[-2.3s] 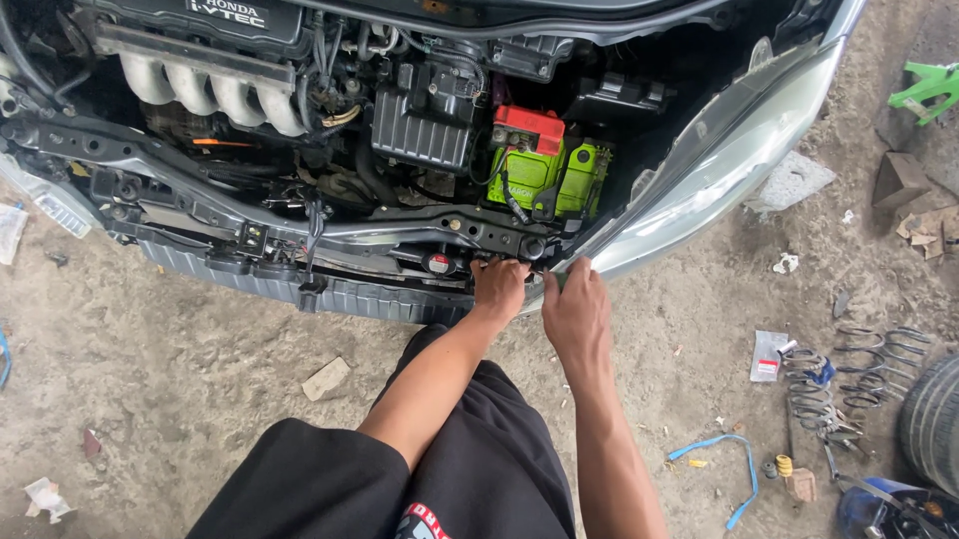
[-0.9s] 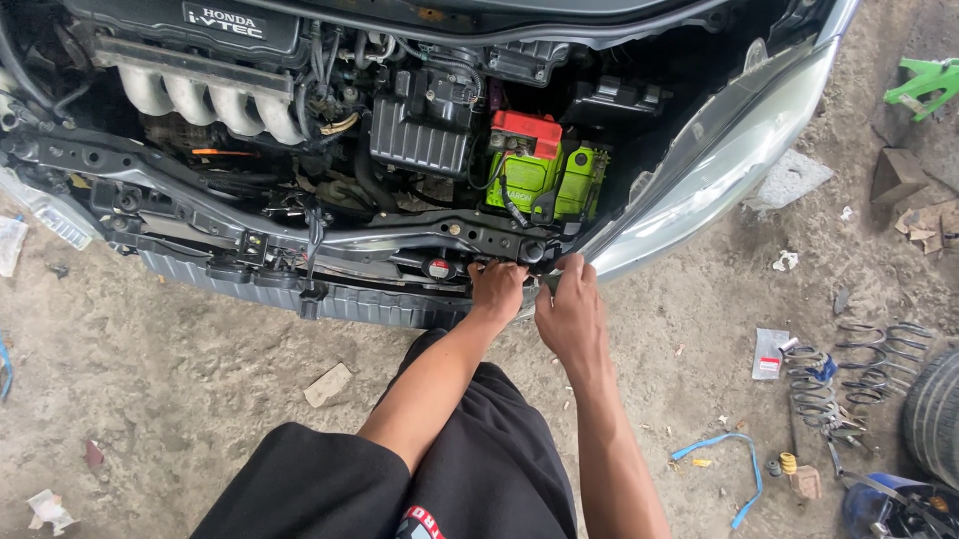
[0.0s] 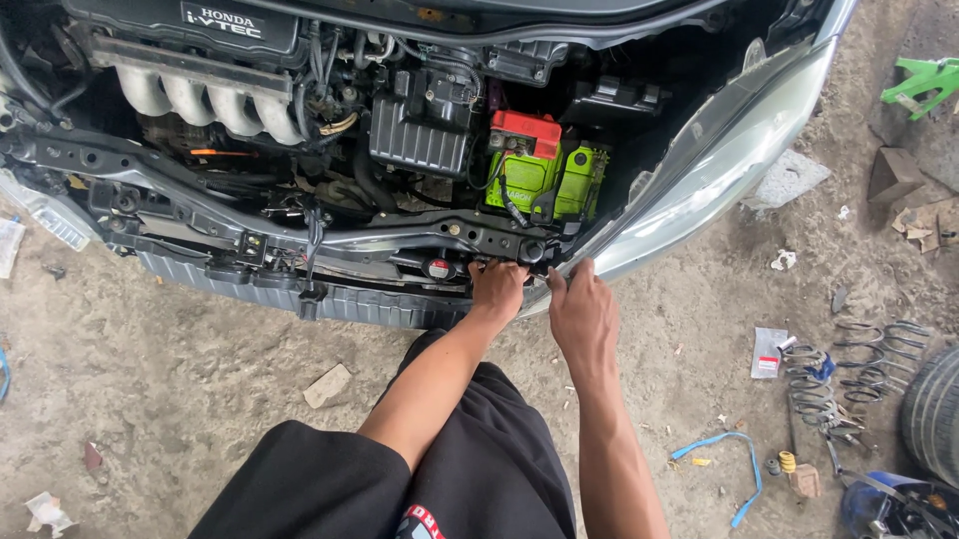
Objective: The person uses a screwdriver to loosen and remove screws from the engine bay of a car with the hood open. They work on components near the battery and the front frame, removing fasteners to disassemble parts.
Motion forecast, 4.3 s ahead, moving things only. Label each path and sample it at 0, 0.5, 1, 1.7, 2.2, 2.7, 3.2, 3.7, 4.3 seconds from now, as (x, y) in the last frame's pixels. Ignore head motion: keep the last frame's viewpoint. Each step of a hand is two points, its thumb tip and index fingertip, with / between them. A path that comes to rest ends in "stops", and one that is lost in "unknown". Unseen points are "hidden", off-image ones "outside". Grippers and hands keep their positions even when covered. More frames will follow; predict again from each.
green-handled screwdriver: (553, 281) (554, 282) (546, 283) (545, 287) (545, 283) (550, 282) (546, 287) (546, 284) (514, 331)
left hand: (516, 280)/(523, 285) (515, 281)/(522, 287) (517, 278)/(522, 286) (520, 277)/(522, 285) (521, 279)/(523, 282) (519, 279)/(521, 286) (517, 278)/(520, 286) (518, 279)/(521, 284) (495, 311)/(494, 286)
right hand: (548, 272)/(567, 281) (543, 287)/(565, 272) (547, 277)/(559, 284) (548, 282)/(559, 291) (547, 274)/(562, 289) (539, 277)/(561, 278) (540, 296)/(558, 281) (550, 280)/(561, 290) (507, 344)/(519, 328)

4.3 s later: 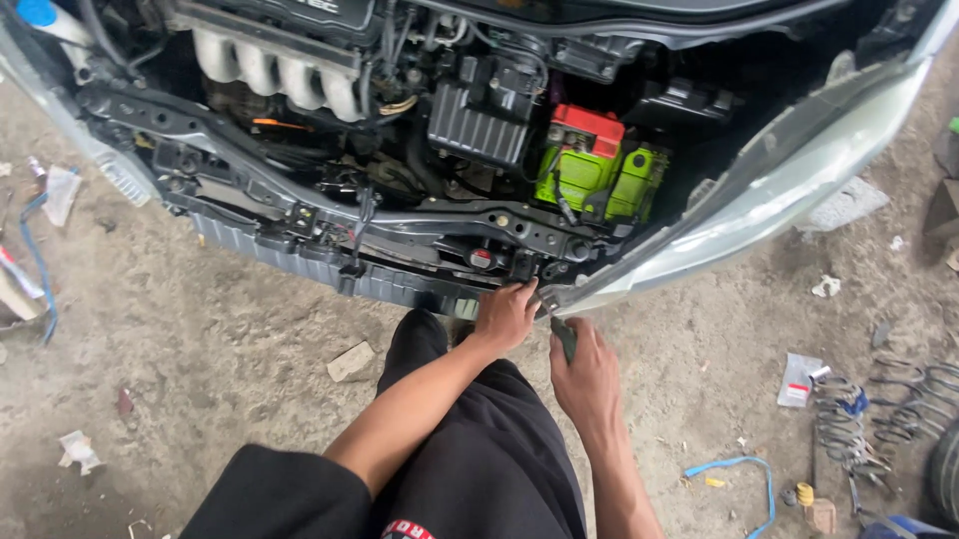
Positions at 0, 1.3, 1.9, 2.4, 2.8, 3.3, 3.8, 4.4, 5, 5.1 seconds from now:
green-handled screwdriver: (559, 328) (515, 309) (516, 310) (516, 311) (513, 311) (517, 313) (512, 316) (510, 310) stops
left hand: (536, 307)/(537, 281) (538, 261)/(538, 255) (540, 259)/(537, 253) (539, 258)/(536, 254) (537, 257)/(532, 255) (539, 263)/(533, 259) (525, 274)/(522, 264) (523, 267)/(519, 262) stops
right hand: (551, 340)/(564, 326) (500, 325)/(509, 323) (509, 330)/(513, 323) (510, 331)/(512, 321) (510, 332)/(503, 329) (522, 332)/(510, 327) (521, 337)/(502, 337) (492, 328)/(508, 329) (488, 325)/(492, 326) (498, 326)/(490, 325)

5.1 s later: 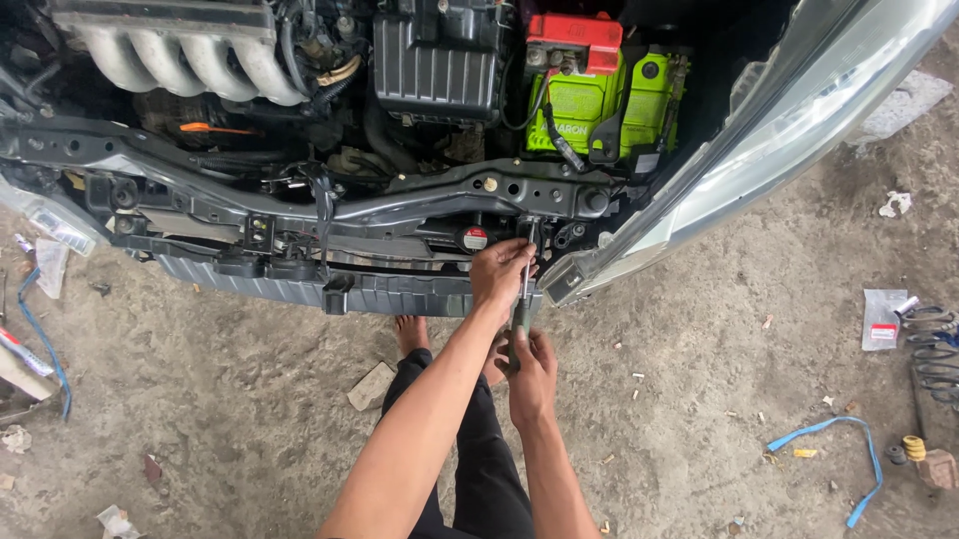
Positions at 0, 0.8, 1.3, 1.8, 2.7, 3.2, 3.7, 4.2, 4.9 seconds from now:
green-handled screwdriver: (523, 305) (529, 306) (527, 310) (525, 307) (526, 305) (523, 311) (525, 321) (433, 354) (209, 279)
left hand: (535, 246)/(526, 240) (532, 254)/(529, 250) (528, 257)/(525, 251) (527, 255)/(523, 250) (530, 253)/(522, 248) (532, 255)/(524, 251) (533, 261)/(529, 260) (372, 313)/(380, 294) (223, 284)/(212, 237)
right hand: (521, 329)/(511, 330) (536, 333)/(522, 334) (543, 335)/(521, 338) (539, 334)/(522, 337) (514, 336)/(525, 336) (504, 340)/(523, 336) (515, 359)/(528, 352) (419, 393)/(449, 356) (161, 301)/(161, 260)

